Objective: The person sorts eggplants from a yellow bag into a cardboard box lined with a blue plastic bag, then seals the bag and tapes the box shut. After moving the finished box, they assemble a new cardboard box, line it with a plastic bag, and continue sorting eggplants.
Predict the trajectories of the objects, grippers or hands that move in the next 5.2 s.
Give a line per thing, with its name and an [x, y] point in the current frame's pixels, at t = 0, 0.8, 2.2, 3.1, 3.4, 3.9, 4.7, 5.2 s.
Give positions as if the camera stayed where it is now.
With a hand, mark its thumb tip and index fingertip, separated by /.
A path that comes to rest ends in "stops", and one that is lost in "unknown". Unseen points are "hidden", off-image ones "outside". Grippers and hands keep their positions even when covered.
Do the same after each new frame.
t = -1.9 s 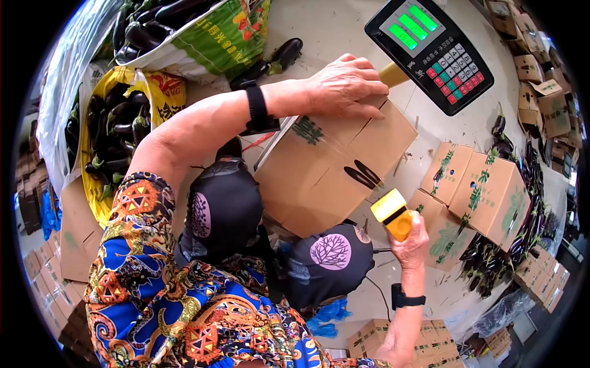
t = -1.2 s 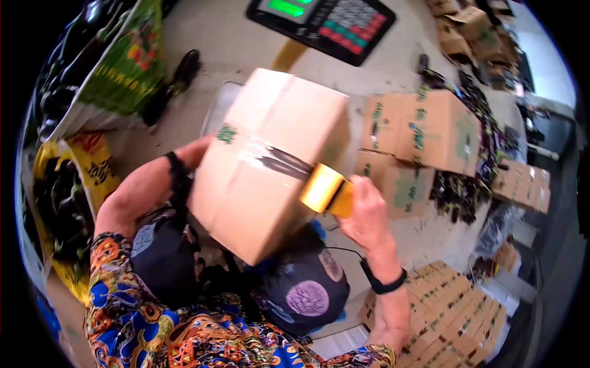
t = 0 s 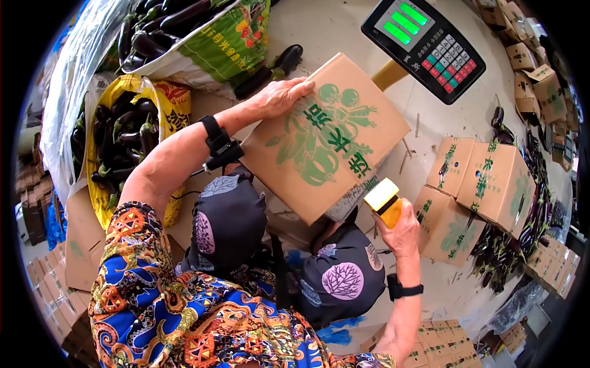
cardboard box with green print: [324, 138] [341, 147] [316, 119] [344, 150] [364, 186] [303, 165] [350, 170] [347, 168]
yellow tape dispenser: [384, 202] [377, 166] [382, 221] [430, 216] [459, 199] [380, 158] [428, 219] [395, 162]
left hand: [313, 84]/[311, 83] [320, 95]/[323, 108] [310, 74]/[306, 76] [360, 140]/[361, 92] [364, 206]/[400, 185] [270, 139]/[279, 144] [336, 97]/[334, 78] [377, 120]/[367, 138]
right hand: [378, 216]/[400, 199] [378, 193]/[403, 173] [372, 230]/[392, 226] [430, 211]/[430, 207] [473, 198]/[462, 181] [388, 143]/[381, 137] [432, 223]/[439, 202] [367, 185]/[415, 159]

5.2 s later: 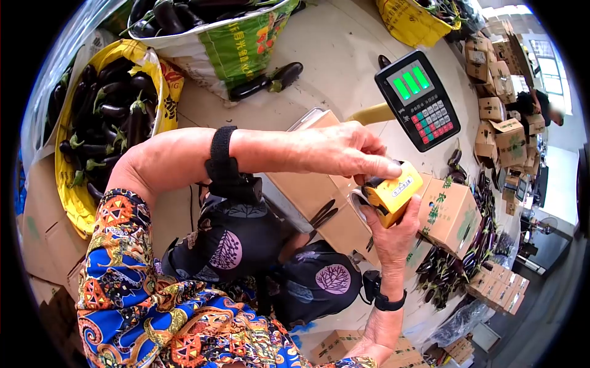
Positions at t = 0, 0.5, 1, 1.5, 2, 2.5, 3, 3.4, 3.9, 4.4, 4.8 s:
cardboard box with green print: [327, 189] [327, 189] [327, 189] [317, 180] [325, 181] [316, 179] [317, 181] [321, 180] [317, 178] stops
yellow tape dispenser: [392, 193] [353, 173] [343, 175] [337, 172] [345, 179] [345, 180] [348, 193] [376, 245] [356, 233] [333, 228] [350, 229]
left hand: [403, 171]/[378, 174] [326, 127]/[322, 134] [259, 85]/[255, 97] [288, 131]/[285, 132] [289, 127]/[289, 124] [318, 101]/[321, 106] [333, 126]/[329, 103] [324, 122]/[328, 103] [312, 117]/[319, 108] [315, 112]/[320, 103] [317, 116]/[322, 104]
right hand: [362, 205]/[399, 191] [340, 196]/[375, 173] [335, 197]/[364, 175] [328, 190]/[356, 170] [332, 196]/[356, 171] [336, 198]/[358, 173] [349, 214]/[371, 193] [369, 254]/[389, 243] [341, 236]/[361, 228] [331, 239]/[342, 236] [340, 217]/[343, 207]

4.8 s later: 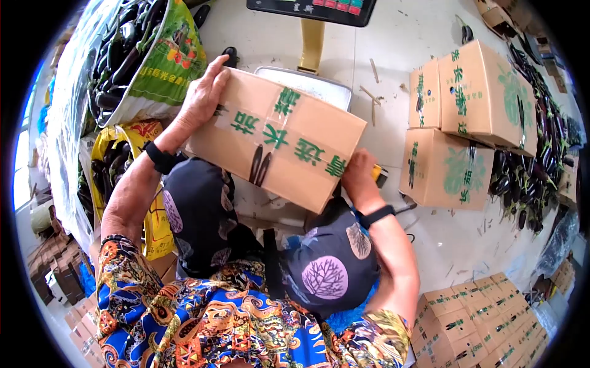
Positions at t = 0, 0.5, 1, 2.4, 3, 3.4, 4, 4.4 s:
cardboard box with green print: [277, 136] [288, 144] [317, 156] [479, 217] [501, 204] [490, 188] stops
yellow tape dispenser: [376, 174] [378, 164] [381, 153] stops
left hand: [223, 74]/[227, 61] [250, 79]/[243, 58] [258, 92]/[270, 64] [466, 114]/[463, 142] [455, 175]/[454, 161] [348, 201]/[350, 195] [342, 245]/[348, 236] [349, 205]/[354, 196]
right hand: [357, 165]/[352, 151] [335, 139]/[368, 109] [340, 140]/[379, 111] [483, 267]/[476, 256] [505, 234]/[498, 219] [338, 257]/[333, 254] [266, 313]/[270, 312] [262, 345]/[265, 345]

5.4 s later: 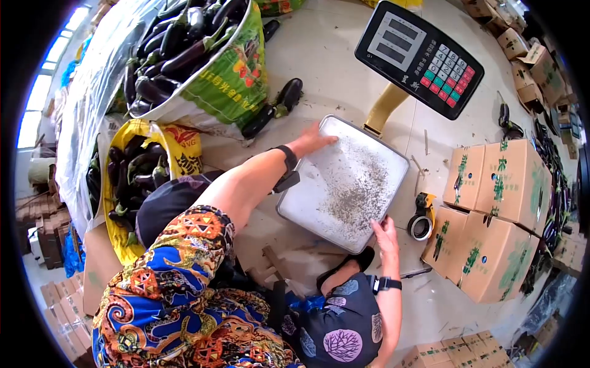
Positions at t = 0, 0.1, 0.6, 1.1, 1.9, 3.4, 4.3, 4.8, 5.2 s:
digital platform scale: [344, 182] [342, 177] [331, 181] [347, 185] stops
bundle of flattened cardboard boxes: [234, 361] [234, 361] [234, 361] [234, 361] [226, 333] [248, 355] [258, 343] [275, 357] outside
blue plastic strap: hidden hidden hidden [230, 335] [230, 335] [252, 362] outside [266, 343] [280, 355]
left hand: [334, 137]/[325, 124] [330, 136]/[322, 129] [318, 131]/[314, 120] [371, 303]/[381, 310] [384, 302]/[403, 302] [248, 362]/[251, 357] outside/[282, 366] outside outside
right hand: [372, 220]/[380, 211] [362, 215]/[376, 210] [384, 246]/[390, 241] outside outside/[241, 367] outside [212, 338]/[210, 335] [240, 356]/[239, 352] [286, 366]/[286, 362]

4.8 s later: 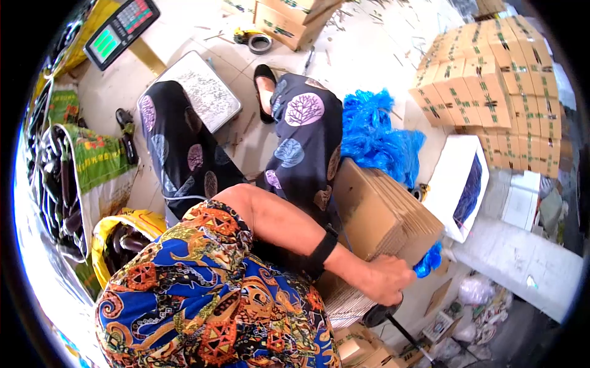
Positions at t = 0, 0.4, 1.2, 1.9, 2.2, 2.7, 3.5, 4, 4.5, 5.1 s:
yellow tape dispenser: [254, 40] [254, 40] [254, 40] [254, 40] [254, 40] [277, 42] [309, 73] stops
bundle of flattened cardboard boxes: [376, 235] [401, 182] outside outside outside outside outside outside outside outside
metal utility knife: [309, 60] [309, 60] [309, 60] [309, 60] [309, 60] [309, 60] [309, 60] [309, 60] [325, 58] [327, 63]
blue plastic strap: [346, 235] [350, 210] outside outside outside outside outside outside outside outside
blue plastic strap: hidden hidden [318, 42] hidden hidden hidden outside stops
left hand: [394, 294]/[392, 284] [409, 305]/[418, 285] outside outside [224, 25]/outside [194, 7]/outside [222, 6]/outside [206, 2]/outside [181, 12]/[183, 0] outside
right hand: [372, 280]/[367, 280] [395, 228]/[389, 227] [350, 45]/[342, 47] [272, 5]/[269, 10] [278, 48]/[279, 48] [284, 50]/[291, 43] [241, 96]/[249, 81] [274, 35]/[277, 30] [323, 62]/[329, 60] [329, 68]/[330, 66]

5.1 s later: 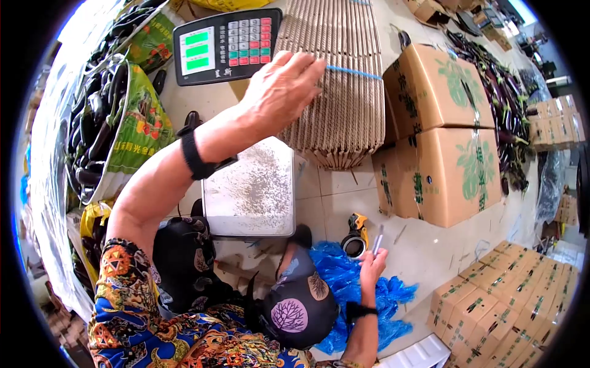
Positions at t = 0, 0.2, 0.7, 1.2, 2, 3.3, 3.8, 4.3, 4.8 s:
bundle of flattened cardboard boxes: [332, 83] [332, 81] [324, 61] [317, 53] [313, 35] [335, 59] [329, 59] [333, 65] [326, 82]
metal utility knife: [377, 243] [377, 229] [360, 121] [351, 98] [357, 6] [352, 1] [346, 1] [369, 7] [375, 213]
blue plastic strap: [348, 71] [352, 72] [356, 78] [354, 79] [307, 100] [422, 88] stops
blue plastic strap: outside outside outside outside outside [361, 5] [354, 3] outside [227, 113]
left hand: [310, 87]/[321, 65] [311, 72]/[316, 65] [324, 70]/[321, 66] [322, 64]/[318, 64] [311, 71]/[300, 64] outside outside outside [234, 84]/[242, 88]
right hand: [372, 251]/[375, 250] [368, 242]/[369, 234] [362, 130]/[344, 132] [350, 114]/[356, 122] [359, 9]/[363, 16] [352, 7]/[358, 9] [348, 9]/[355, 10] [365, 15]/[370, 23] [373, 229]/[369, 227]

